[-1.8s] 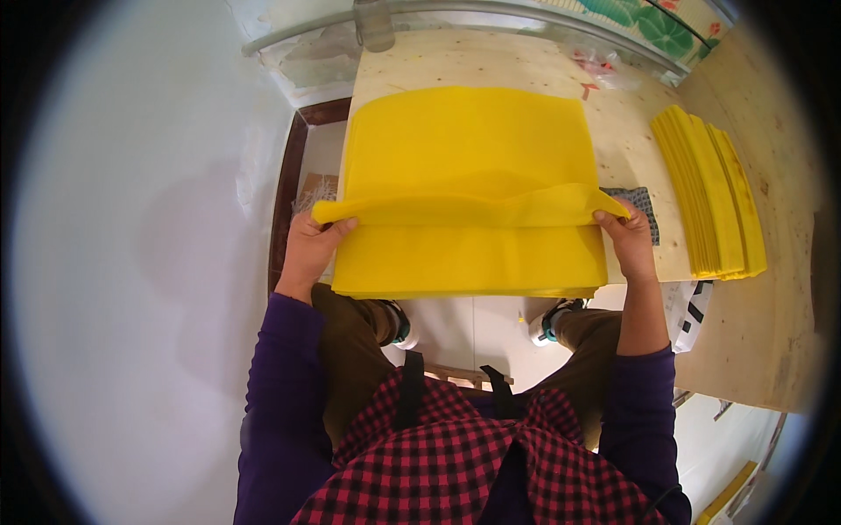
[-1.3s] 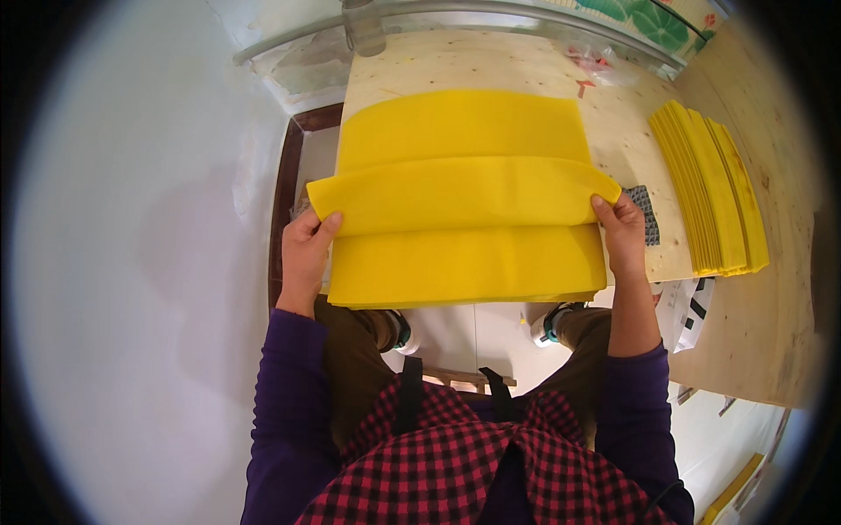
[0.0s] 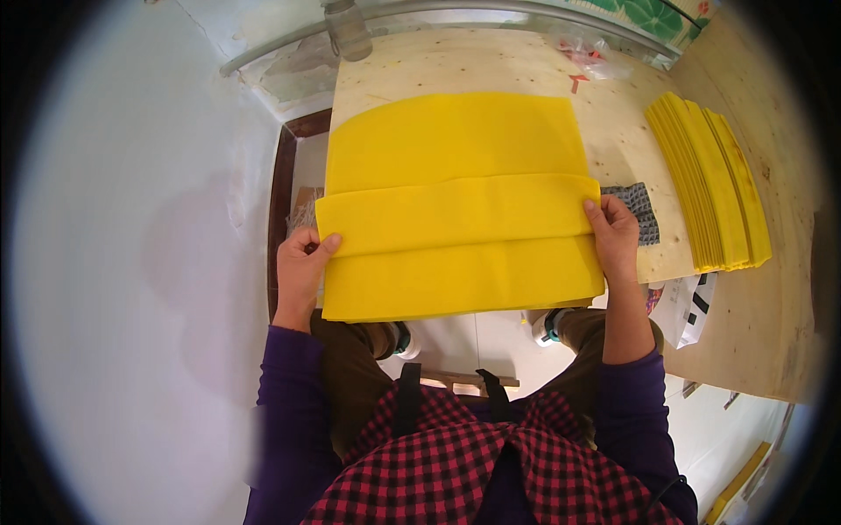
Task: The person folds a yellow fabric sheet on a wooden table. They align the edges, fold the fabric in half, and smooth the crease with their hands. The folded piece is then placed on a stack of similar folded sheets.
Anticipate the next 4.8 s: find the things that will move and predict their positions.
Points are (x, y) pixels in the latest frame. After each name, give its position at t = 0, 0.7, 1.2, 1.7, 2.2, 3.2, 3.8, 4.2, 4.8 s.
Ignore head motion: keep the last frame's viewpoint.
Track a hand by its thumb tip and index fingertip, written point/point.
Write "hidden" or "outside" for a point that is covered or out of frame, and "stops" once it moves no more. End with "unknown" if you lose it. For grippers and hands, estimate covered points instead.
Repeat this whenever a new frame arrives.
left hand: (337, 236)/(326, 249) (338, 230)/(327, 244) (346, 229)/(333, 238) (349, 225)/(336, 235) (349, 225)/(339, 234) (396, 215)/(366, 181) unknown
right hand: (587, 201)/(583, 205) (588, 203)/(594, 194) (586, 184)/(592, 164) (364, 246)/(390, 188) (515, 214)/(556, 177) (514, 212)/(555, 174) (518, 226)/(553, 185) (528, 221)/(561, 184) (595, 230)/(579, 231)

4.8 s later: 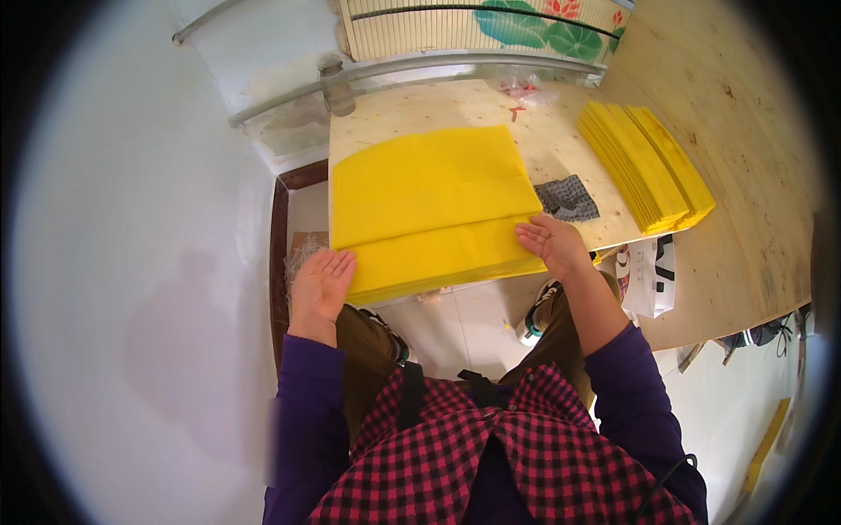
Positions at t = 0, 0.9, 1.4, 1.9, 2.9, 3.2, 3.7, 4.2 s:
bunch of yellow fabric sheets: (431, 180) (431, 182) (433, 188) (429, 186) (432, 197) (433, 197) (429, 201) (426, 204)
left hand: (321, 248)/(335, 247) (332, 236)/(326, 227) (337, 185)/(329, 177) (342, 182)/(330, 167) (329, 197)/(329, 187) (330, 199)/(334, 191) (334, 208)/(338, 203) (335, 203)/(341, 199)
right hand: (540, 212)/(529, 218) (542, 200)/(533, 205) (527, 165)/(522, 173) (518, 156)/(516, 159) (520, 161)/(516, 156) (519, 162)/(516, 161) (524, 177)/(526, 177) (528, 177)/(529, 179)

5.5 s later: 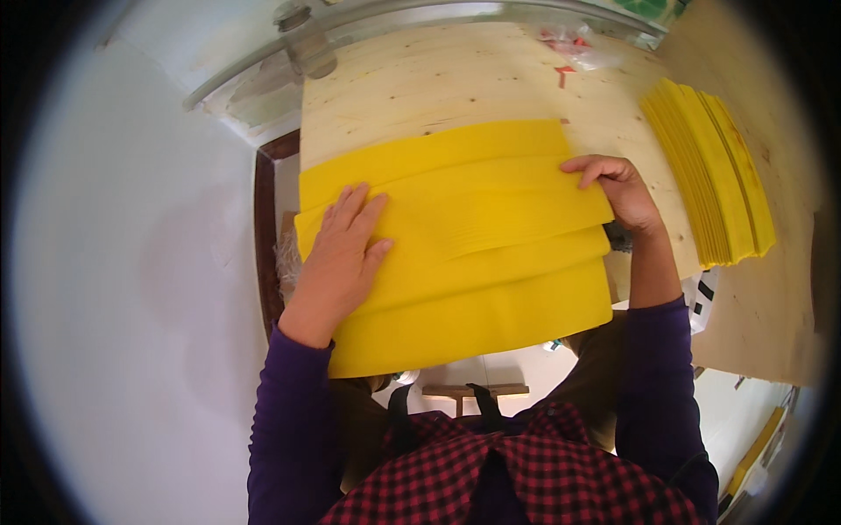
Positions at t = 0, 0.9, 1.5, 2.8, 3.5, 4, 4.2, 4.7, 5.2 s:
bunch of yellow fabric sheets: (460, 223) (456, 222) (453, 223) (437, 227) stops
left hand: (380, 241)/(379, 197) (384, 243)/(379, 193) (388, 243)/(384, 194) (372, 236)/(338, 194) (535, 162)/(500, 127) (398, 202)/(352, 175) (384, 209)/(334, 185) (390, 208)/(341, 183) (377, 205)/(333, 180)
right hand: (586, 183)/(582, 186) (608, 147)/(578, 127) (620, 147)/(597, 125) (502, 190)/(541, 149) (502, 192)/(529, 150) (503, 184)/(530, 145) (494, 177)/(525, 141) (499, 181)/(527, 143) (437, 185)/(433, 159)

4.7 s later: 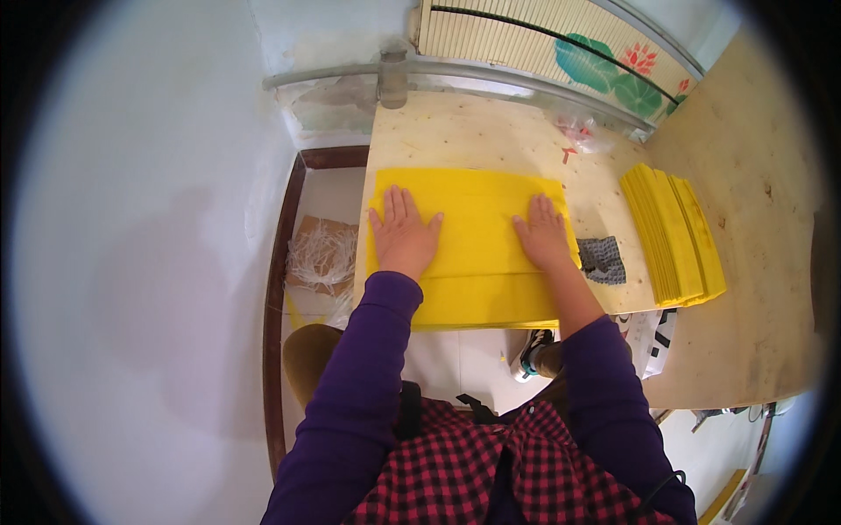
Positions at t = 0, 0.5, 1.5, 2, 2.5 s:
bunch of yellow fabric sheets: (476, 232) (476, 232) (586, 100) (613, 124) (599, 132)
left hand: (437, 215)/(402, 189) (431, 209)/(399, 185) (561, 106)/(542, 82) (582, 137)/(571, 121) (573, 160)/(565, 147)
right hand: (513, 218)/(535, 196) (471, 210)/(471, 192) (614, 146)/(607, 123) (610, 174)/(604, 152) (592, 194)/(585, 176)

